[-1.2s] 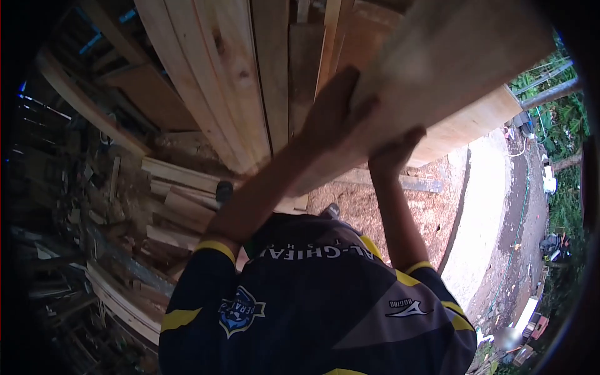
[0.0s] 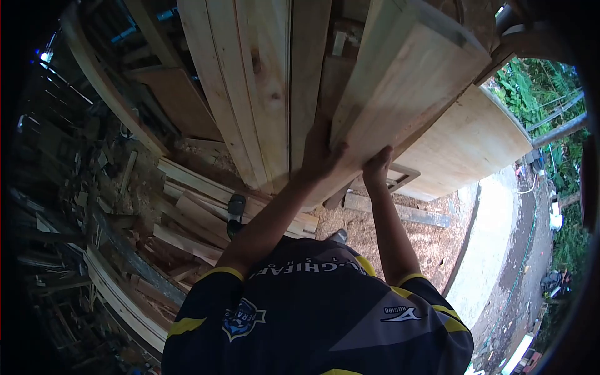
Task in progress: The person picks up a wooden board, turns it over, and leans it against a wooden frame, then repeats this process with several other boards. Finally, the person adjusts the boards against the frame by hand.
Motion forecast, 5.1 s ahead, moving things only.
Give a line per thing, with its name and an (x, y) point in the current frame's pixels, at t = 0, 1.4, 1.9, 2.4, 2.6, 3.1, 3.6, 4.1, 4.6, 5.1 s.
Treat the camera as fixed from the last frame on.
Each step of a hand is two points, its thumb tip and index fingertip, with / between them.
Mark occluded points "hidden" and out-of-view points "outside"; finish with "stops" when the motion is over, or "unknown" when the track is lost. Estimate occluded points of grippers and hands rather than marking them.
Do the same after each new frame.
stack of pale wooden boards: (370, 127) (416, 162) (400, 140) (386, 114) (385, 109) stops
left hand: (349, 146)/(339, 119) (396, 178)/(391, 150) (386, 143)/(381, 127) (375, 131)/(373, 110) (377, 126)/(375, 103) (377, 127)/(374, 102) (375, 121)/(371, 103) (336, 143)/(337, 138) (291, 160)/(294, 156) (262, 171)/(268, 168)
right hand: (388, 148)/(374, 137) (427, 185)/(416, 164) (419, 150)/(417, 137) (410, 113)/(401, 109) (408, 105)/(400, 101) (407, 103)/(401, 101) (406, 103)/(401, 100) (407, 103)/(401, 103) (403, 106)/(405, 102) (363, 180)/(366, 176)

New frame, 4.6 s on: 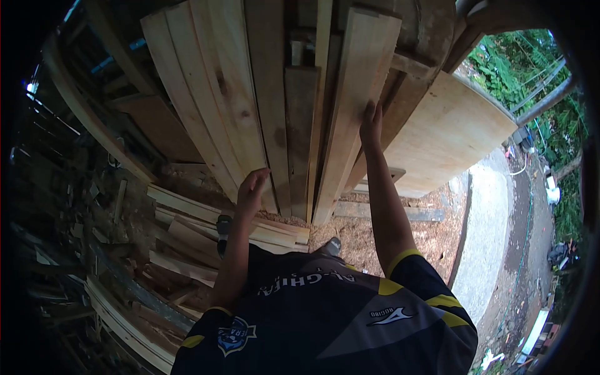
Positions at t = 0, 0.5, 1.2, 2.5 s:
left hand: (262, 175)/(267, 170) (235, 189)/(242, 185) (255, 197)/(260, 189) (175, 331)/(180, 310)
right hand: (370, 106)/(373, 101) (340, 186)/(343, 181) (330, 173)/(323, 171) (227, 225)/(226, 228)

